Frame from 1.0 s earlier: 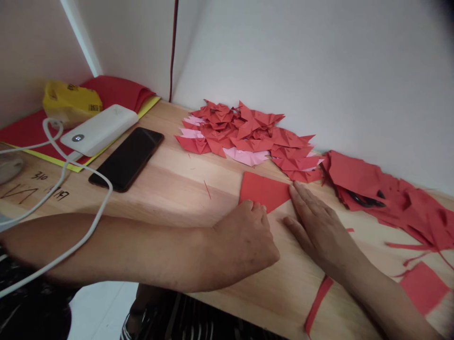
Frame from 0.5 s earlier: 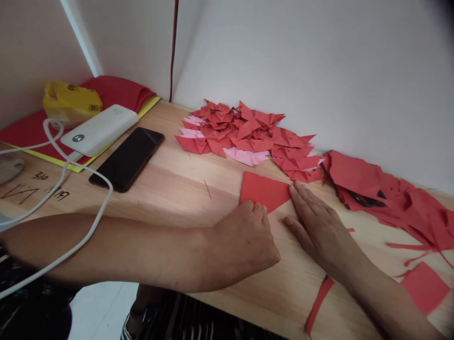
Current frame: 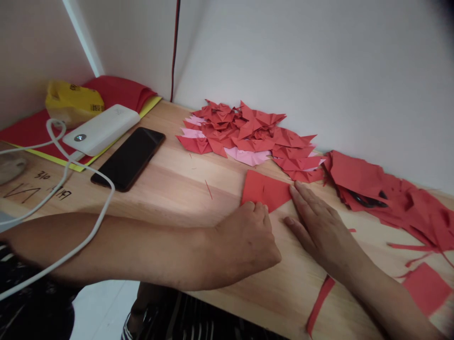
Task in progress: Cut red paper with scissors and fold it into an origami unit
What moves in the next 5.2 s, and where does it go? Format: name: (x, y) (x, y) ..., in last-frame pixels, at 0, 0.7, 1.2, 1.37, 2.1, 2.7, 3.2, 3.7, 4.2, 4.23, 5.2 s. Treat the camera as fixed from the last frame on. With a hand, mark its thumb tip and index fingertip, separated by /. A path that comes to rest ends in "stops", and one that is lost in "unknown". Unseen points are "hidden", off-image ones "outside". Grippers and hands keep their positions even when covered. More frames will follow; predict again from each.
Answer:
right hand: (287, 216)/(291, 187) (287, 217)/(291, 185) (287, 216)/(291, 186) (287, 217)/(284, 189) (295, 210)/(296, 185) (290, 220)/(277, 196) (288, 215)/(281, 190) stops

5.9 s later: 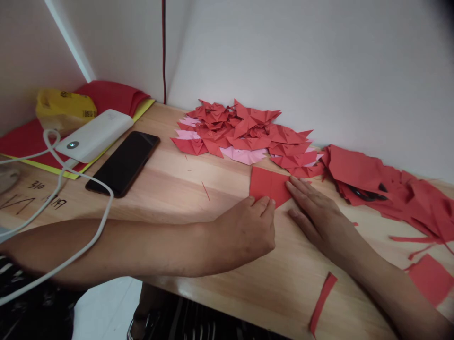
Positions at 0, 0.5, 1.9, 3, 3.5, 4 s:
folded red paper: (270, 187) (270, 187) (271, 186) (274, 201) (275, 199) (275, 196)
left hand: (262, 227)/(269, 217) (262, 225)/(266, 218) (252, 211)/(253, 216) (263, 209)/(257, 199) (266, 209)/(263, 187) (263, 201)/(263, 187)
right hand: (292, 210)/(286, 184) (289, 216)/(279, 191) (308, 213)/(299, 210) (286, 227)/(272, 207) (283, 236)/(268, 218) (274, 239)/(259, 212)

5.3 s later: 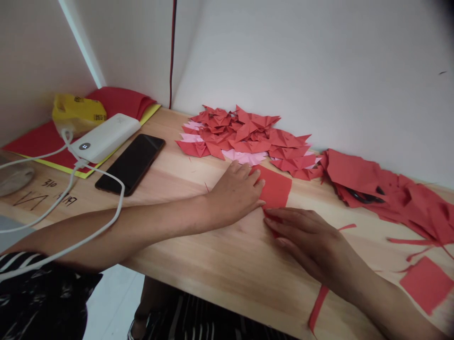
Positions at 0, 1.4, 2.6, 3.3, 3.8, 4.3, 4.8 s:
left hand: (264, 201)/(260, 184) (266, 202)/(269, 189) stops
right hand: (282, 239)/(267, 222) (287, 232)/(271, 219) (287, 228)/(271, 214) stops

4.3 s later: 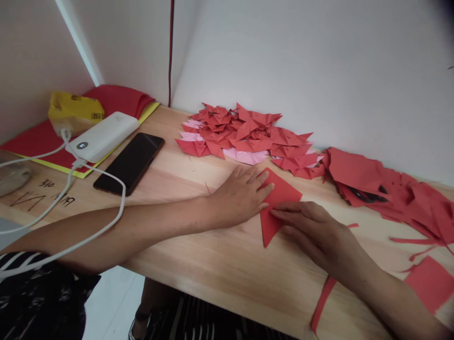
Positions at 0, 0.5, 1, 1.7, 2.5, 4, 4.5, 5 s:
folded red paper: (277, 200) (277, 200) (276, 200) (276, 200) (277, 201) (278, 198) (279, 200) (286, 204)
right hand: (288, 228)/(273, 214) (289, 228)/(273, 213) (288, 228)/(273, 214) (289, 227)/(273, 213) (289, 227)/(273, 212) (300, 216)/(292, 205) (301, 217)/(294, 209) (328, 200)/(321, 204)

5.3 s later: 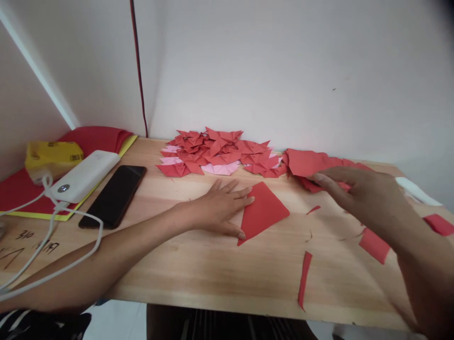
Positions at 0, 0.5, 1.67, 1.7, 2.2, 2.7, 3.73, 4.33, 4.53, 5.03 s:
folded red paper: (262, 210) (261, 213) (260, 213) (260, 213) (263, 214) (262, 212) (235, 165) (237, 169) stops
black scissors: (320, 182) (320, 182) (355, 189) (361, 193) (379, 205) (290, 193) hidden (282, 203) (282, 204) (280, 206)
left hand: (246, 238)/(256, 200) (243, 239)/(257, 201) (241, 243)/(256, 201) (241, 243)/(256, 201) (240, 242)/(255, 202) (248, 222)/(255, 191) (234, 168)/(232, 173) (237, 173)/(236, 176) stops
right hand: (316, 177)/(316, 185) (332, 185)/(337, 194) (359, 186)/(373, 183) (365, 195)/(379, 191) (341, 206)/(359, 216) (272, 201)/(285, 199) unknown

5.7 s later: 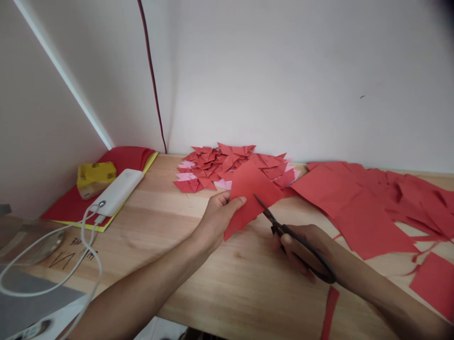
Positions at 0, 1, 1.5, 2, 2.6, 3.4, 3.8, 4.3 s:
folded red paper: (250, 193) (258, 201) (258, 202) (257, 203) (262, 209) (264, 213) (268, 222) (268, 221)
black scissors: (291, 238) (291, 240) (295, 240) (294, 239) (296, 242) stops
left hand: (249, 199)/(250, 199) (256, 204)/(256, 207) (257, 205)/(256, 209) (258, 207)/(257, 209) (263, 214)/(263, 214) (258, 202)/(260, 212) (265, 211)/(266, 222) (264, 210)/(264, 223)
right hand: (278, 235)/(282, 255) (279, 243)/(289, 258) (279, 240)/(294, 256) (278, 240)/(294, 257) (281, 244)/(291, 259) (278, 247)/(291, 260) (280, 251)/(301, 265) (277, 246)/(301, 265)

